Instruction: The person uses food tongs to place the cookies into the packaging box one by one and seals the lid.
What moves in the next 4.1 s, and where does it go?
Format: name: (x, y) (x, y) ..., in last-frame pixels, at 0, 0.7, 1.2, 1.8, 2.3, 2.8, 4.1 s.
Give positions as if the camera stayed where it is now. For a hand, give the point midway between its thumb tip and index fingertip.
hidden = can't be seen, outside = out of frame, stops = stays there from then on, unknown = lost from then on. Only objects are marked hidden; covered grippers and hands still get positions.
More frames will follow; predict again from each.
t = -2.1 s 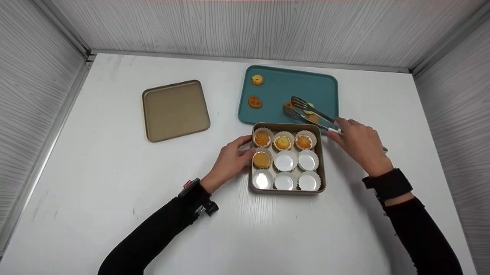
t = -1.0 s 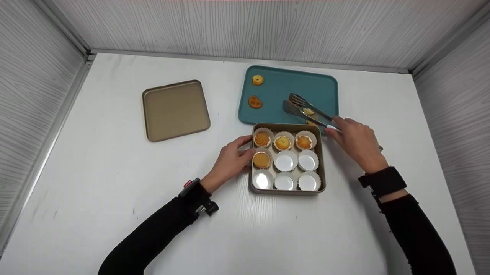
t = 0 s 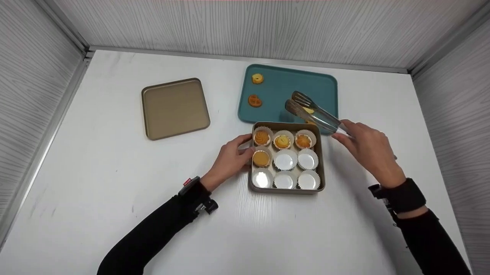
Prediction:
metal food tongs: (333, 125) (335, 148) (333, 161) (335, 162) (333, 162) (349, 131) (345, 122)
brown pretzel-shaped cookie: (294, 105) (289, 129) (284, 154) (286, 157) stops
right hand: (332, 127) (337, 149) (335, 164) (335, 164) (332, 163) (350, 137) (343, 125)

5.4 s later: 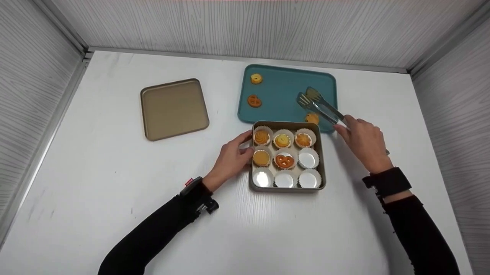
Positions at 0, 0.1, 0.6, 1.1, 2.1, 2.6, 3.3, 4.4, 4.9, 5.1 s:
metal food tongs: (339, 118) (339, 118) (343, 120) (348, 127) (361, 145) (363, 160) (365, 161) (367, 133) (361, 134) (359, 133)
pale yellow round cookie: (309, 97) (309, 96) (312, 96) (315, 101) (315, 121) (307, 147) (308, 157) (306, 161) stops
right hand: (337, 123) (338, 124) (340, 124) (346, 129) (361, 148) (358, 162) (360, 161) (366, 134) (361, 137) (359, 138)

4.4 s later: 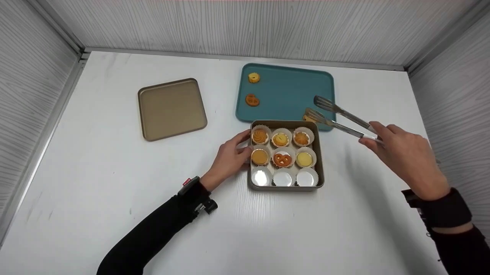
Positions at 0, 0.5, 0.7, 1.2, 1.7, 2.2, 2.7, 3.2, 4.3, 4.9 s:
metal food tongs: (364, 131) (359, 132) (357, 131) (352, 125) (349, 123) (345, 124) (344, 124) (346, 124) (323, 150) (317, 168)
golden round chip cookie: (310, 117) (310, 117) (310, 117) (307, 109) (307, 107) (308, 106) (312, 103) (312, 100) (278, 135) (262, 171)
right hand: (363, 132) (359, 135) (357, 136) (350, 128) (346, 124) (342, 125) (340, 127) (341, 124) (327, 151) (315, 167)

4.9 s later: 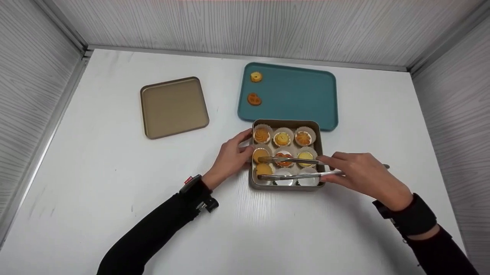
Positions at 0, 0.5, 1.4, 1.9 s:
metal food tongs: (318, 168) (316, 170) (314, 116) (299, 91)
right hand: (316, 167) (314, 169) (313, 116) (297, 92)

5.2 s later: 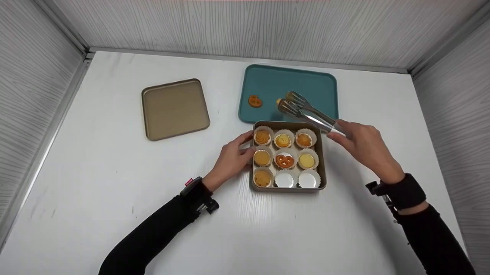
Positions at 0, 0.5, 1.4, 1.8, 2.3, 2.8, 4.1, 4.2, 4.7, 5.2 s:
metal food tongs: (328, 126) (337, 136) (350, 156) (348, 165) (345, 170) (343, 171) (324, 118) (320, 115) (300, 108) (299, 110)
yellow ring cookie: (283, 103) (288, 114) (292, 147) (289, 164) (286, 175) stops
right hand: (328, 125) (337, 137) (351, 159) (349, 165) (343, 170) (340, 170) (323, 120) (319, 116) (300, 110) (297, 113)

